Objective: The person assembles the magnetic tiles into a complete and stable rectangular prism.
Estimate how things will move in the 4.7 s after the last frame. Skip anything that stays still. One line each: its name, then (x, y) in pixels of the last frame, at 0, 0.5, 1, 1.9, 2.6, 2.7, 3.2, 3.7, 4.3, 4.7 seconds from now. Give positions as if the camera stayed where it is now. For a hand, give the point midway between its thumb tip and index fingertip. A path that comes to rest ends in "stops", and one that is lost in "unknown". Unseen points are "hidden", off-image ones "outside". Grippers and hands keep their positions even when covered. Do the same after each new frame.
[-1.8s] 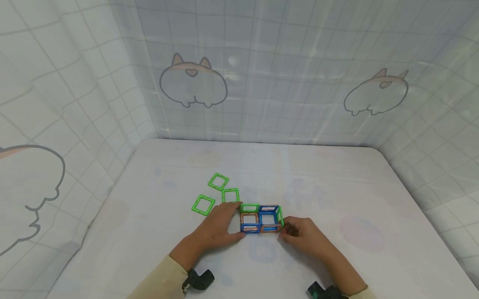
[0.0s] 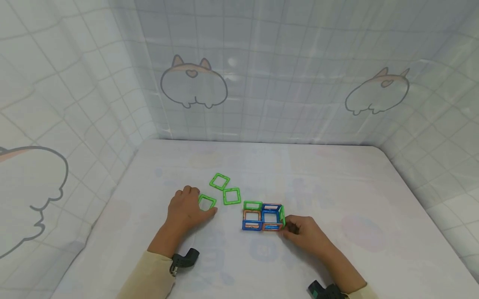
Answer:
green square magnetic tile: (206, 203) (207, 202) (211, 203) (216, 199) (227, 204) (228, 204) (233, 209) (236, 211) (241, 213) (241, 213)
left hand: (199, 203) (197, 208) (201, 210) (210, 198) (221, 206) (222, 207) (227, 212) (232, 214) (235, 215) (237, 215)

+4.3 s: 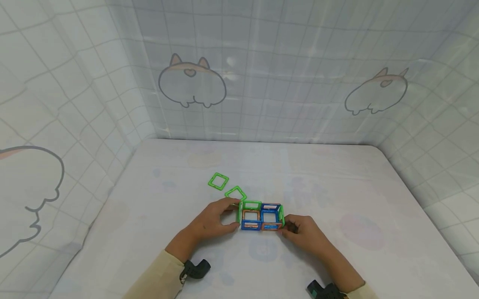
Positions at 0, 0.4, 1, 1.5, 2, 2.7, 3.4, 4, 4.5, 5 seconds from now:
left hand: (234, 215) (235, 216) (235, 215) (231, 213) (224, 203) (225, 200) (226, 197) (226, 199) (225, 199) (222, 197)

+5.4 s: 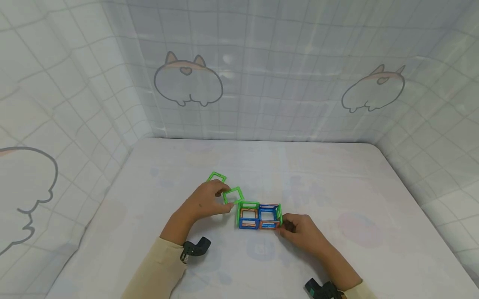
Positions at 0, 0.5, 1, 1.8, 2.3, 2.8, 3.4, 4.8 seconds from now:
green square magnetic tile: (234, 196) (240, 202) (247, 209) stops
left hand: (225, 200) (231, 206) (238, 212) (241, 211) (231, 203) (220, 193) (212, 185) (208, 184)

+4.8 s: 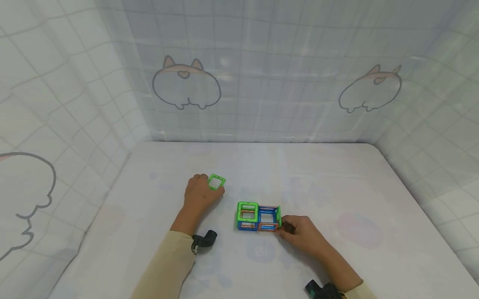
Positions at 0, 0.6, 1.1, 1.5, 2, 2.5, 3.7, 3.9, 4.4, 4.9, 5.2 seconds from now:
green square magnetic tile: (216, 183) (217, 182) (216, 183) (219, 183) (230, 187) (239, 191) (262, 207) (266, 210) (269, 212) stops
left hand: (206, 186) (206, 189) (204, 190) (208, 185) (220, 189) (229, 194) (252, 210) (256, 213) (261, 215) (262, 219) (262, 219)

